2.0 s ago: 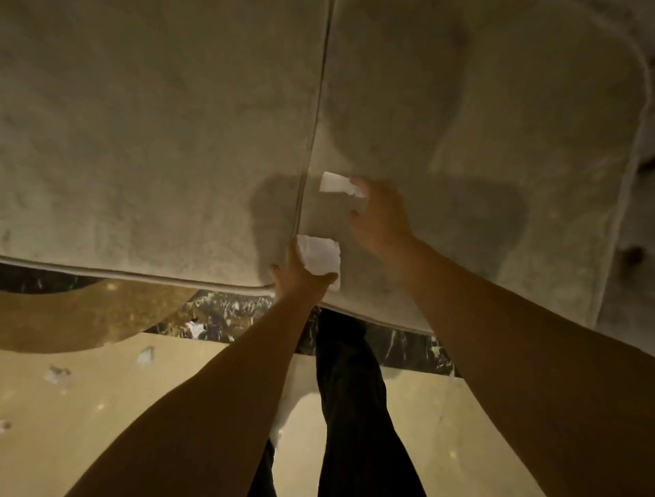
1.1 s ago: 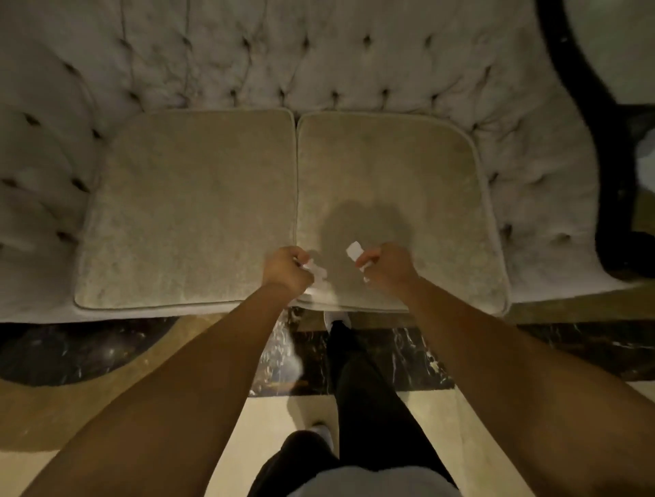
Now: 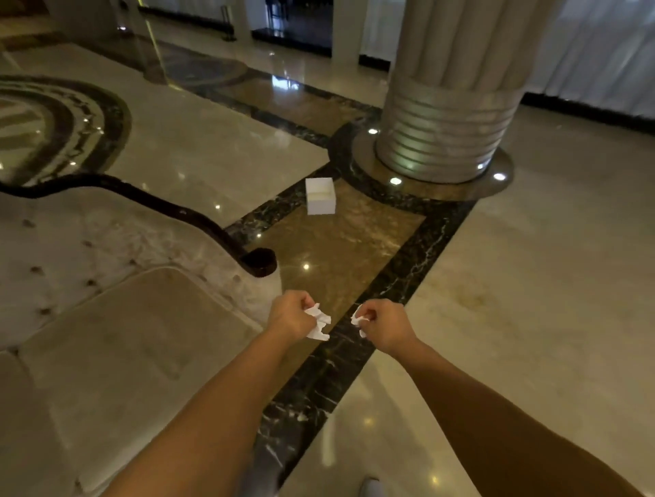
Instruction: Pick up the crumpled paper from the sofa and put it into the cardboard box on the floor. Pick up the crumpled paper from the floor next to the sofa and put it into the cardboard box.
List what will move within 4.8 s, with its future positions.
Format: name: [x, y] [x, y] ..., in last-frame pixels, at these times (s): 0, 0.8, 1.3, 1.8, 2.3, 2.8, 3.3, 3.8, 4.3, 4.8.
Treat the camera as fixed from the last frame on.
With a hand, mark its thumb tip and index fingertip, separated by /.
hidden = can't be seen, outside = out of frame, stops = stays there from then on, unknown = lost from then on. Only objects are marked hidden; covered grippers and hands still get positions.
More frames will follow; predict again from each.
large white paper scrap: [317, 323] [345, 206] [335, 148] [333, 113] [320, 126] [320, 170] [315, 166] hidden hidden hidden
narrow white paper scrap: [358, 322] [377, 203] [362, 145] [352, 106] [332, 109] [324, 166] hidden hidden hidden hidden
left hand: [312, 321]/[316, 314] [340, 203]/[344, 196] [332, 146]/[334, 138] [333, 110]/[330, 110] [319, 125]/[317, 130] [319, 172]/[318, 177] [308, 172]/[309, 176] [297, 112]/[299, 115] [337, 125]/[330, 132] [389, 170]/[382, 179]
right hand: [361, 319]/[355, 320] [379, 201]/[375, 206] [364, 144]/[362, 148] [352, 105]/[351, 107] [333, 108]/[332, 110] [324, 166]/[322, 165] [321, 164]/[320, 165] [311, 109]/[309, 112] [338, 111]/[323, 112] [382, 155]/[364, 161]

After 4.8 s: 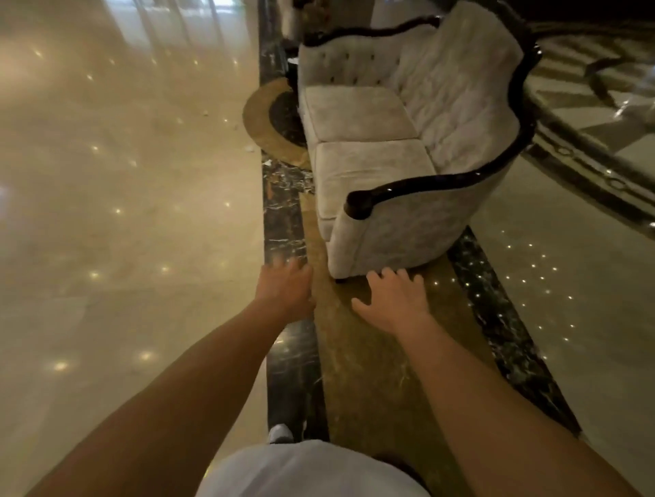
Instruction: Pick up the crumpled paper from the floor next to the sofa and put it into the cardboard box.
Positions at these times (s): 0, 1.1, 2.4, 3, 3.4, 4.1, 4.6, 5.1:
crumpled white paper: [267, 162] [267, 162] [267, 162] [264, 159] [266, 106] [259, 41] [253, 50] [243, 122]
left hand: [319, 299]/[310, 271] [230, 102]/[223, 99] [255, 123]/[254, 123] [251, 152]/[253, 154] [256, 103]/[259, 106] [244, 42]/[247, 44] [246, 51]/[254, 52] [218, 123]/[219, 125]
right hand: [349, 301]/[366, 282] [246, 96]/[255, 98] [261, 124]/[266, 126] [268, 157]/[267, 158] [268, 107]/[268, 105] [259, 42]/[262, 39] [250, 50]/[258, 47] [189, 132]/[202, 135]

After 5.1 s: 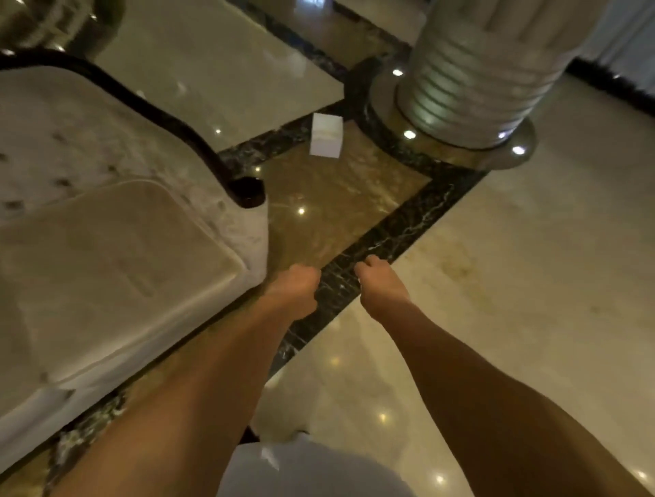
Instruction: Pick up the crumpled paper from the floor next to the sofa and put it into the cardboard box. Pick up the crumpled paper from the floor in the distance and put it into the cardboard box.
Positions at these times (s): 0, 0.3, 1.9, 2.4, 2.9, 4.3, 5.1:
crumpled white paper: [265, 289] [363, 229] [362, 70] hidden hidden hidden hidden
left hand: [307, 297]/[311, 289] [333, 225]/[333, 226] unknown
right hand: [364, 287]/[356, 269] [369, 231]/[360, 217] [365, 67]/[362, 70] [336, 118]/[331, 117] [339, 83]/[338, 80] [349, 89]/[335, 88] [214, 226]/[191, 234]

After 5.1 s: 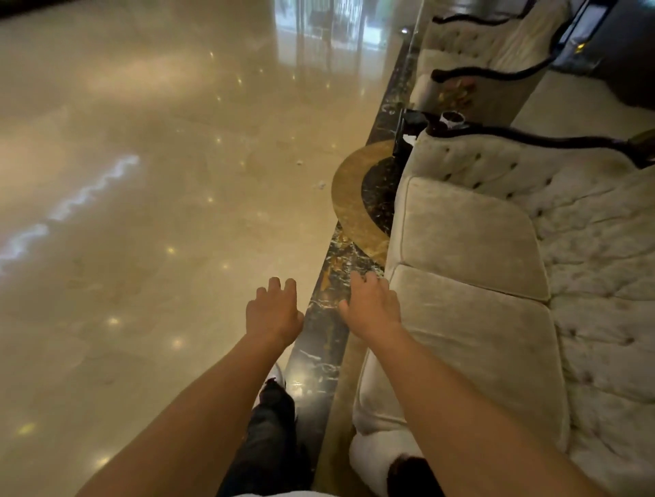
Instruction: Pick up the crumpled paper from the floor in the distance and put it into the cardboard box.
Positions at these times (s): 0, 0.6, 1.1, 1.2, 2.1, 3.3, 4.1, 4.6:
small crumpled white paper: [299, 162] [299, 162] [299, 162] [299, 162] [299, 162] hidden [303, 59] [288, 87]
crumpled white paper wad: [320, 185] [320, 185] [320, 185] [320, 185] [320, 185] [323, 127] [306, 69] [279, 98]
left hand: [295, 311]/[288, 292] [278, 159]/[279, 150] [280, 88]/[279, 84] [282, 88]/[280, 83] [305, 130]/[304, 130] [312, 120]/[314, 122] [298, 64]/[304, 65] [286, 93]/[289, 94]
right hand: [344, 299]/[353, 282] [317, 151]/[323, 146] [305, 86]/[309, 84] [304, 86]/[307, 84] [318, 129]/[324, 134] [322, 125]/[325, 129] [304, 65]/[306, 70] [275, 98]/[275, 96]

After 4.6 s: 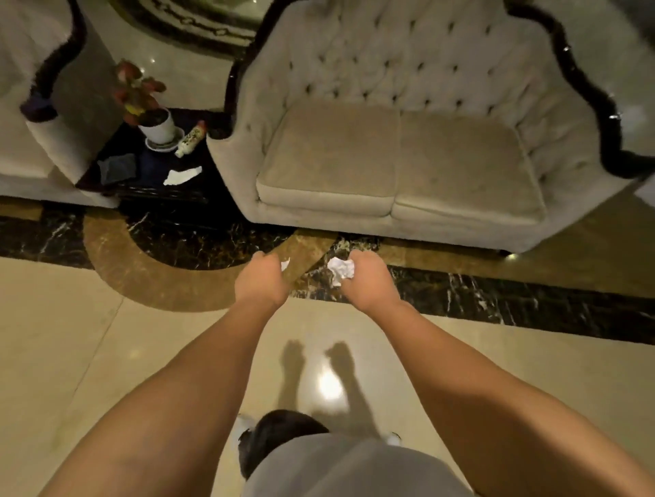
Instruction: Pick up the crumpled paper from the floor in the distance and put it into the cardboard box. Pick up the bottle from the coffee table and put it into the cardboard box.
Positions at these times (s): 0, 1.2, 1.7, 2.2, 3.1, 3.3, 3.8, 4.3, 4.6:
small crumpled white paper: [285, 264] outside outside outside hidden hidden hidden hidden hidden
crumpled white paper wad: [341, 270] outside outside outside hidden hidden hidden hidden hidden
left hand: [279, 276]/[276, 272] outside outside outside outside outside outside outside outside
right hand: [345, 277]/[350, 272] outside outside outside outside outside outside outside outside

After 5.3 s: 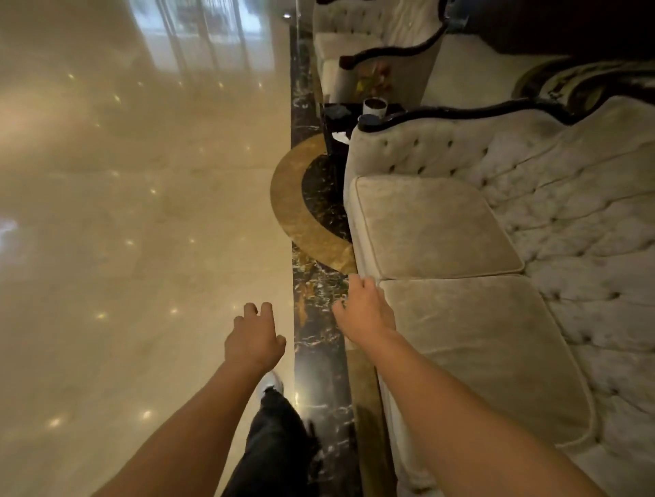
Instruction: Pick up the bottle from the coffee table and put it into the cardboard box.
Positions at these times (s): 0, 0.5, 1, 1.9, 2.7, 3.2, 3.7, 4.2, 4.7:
flat white tissue: [341, 137] [341, 137] [341, 137] [341, 137] hidden hidden hidden [241, 228] [336, 453]
cream and red drink bottle: hidden [371, 128] [371, 128] [371, 128] [373, 111] [369, 65] [323, 121] [170, 290] outside
left hand: [280, 333]/[268, 311] [284, 157]/[278, 146] [292, 99]/[289, 93] [342, 131]/[347, 128] [346, 109]/[349, 110] [339, 74]/[343, 75] [324, 118]/[329, 122] [233, 246]/[222, 249] outside
right hand: [338, 298]/[350, 278] [321, 145]/[329, 137] [322, 87]/[326, 82] [365, 123]/[367, 118] [369, 110]/[371, 107] [358, 64]/[371, 61] [314, 114]/[331, 116] [178, 266]/[173, 294] outside

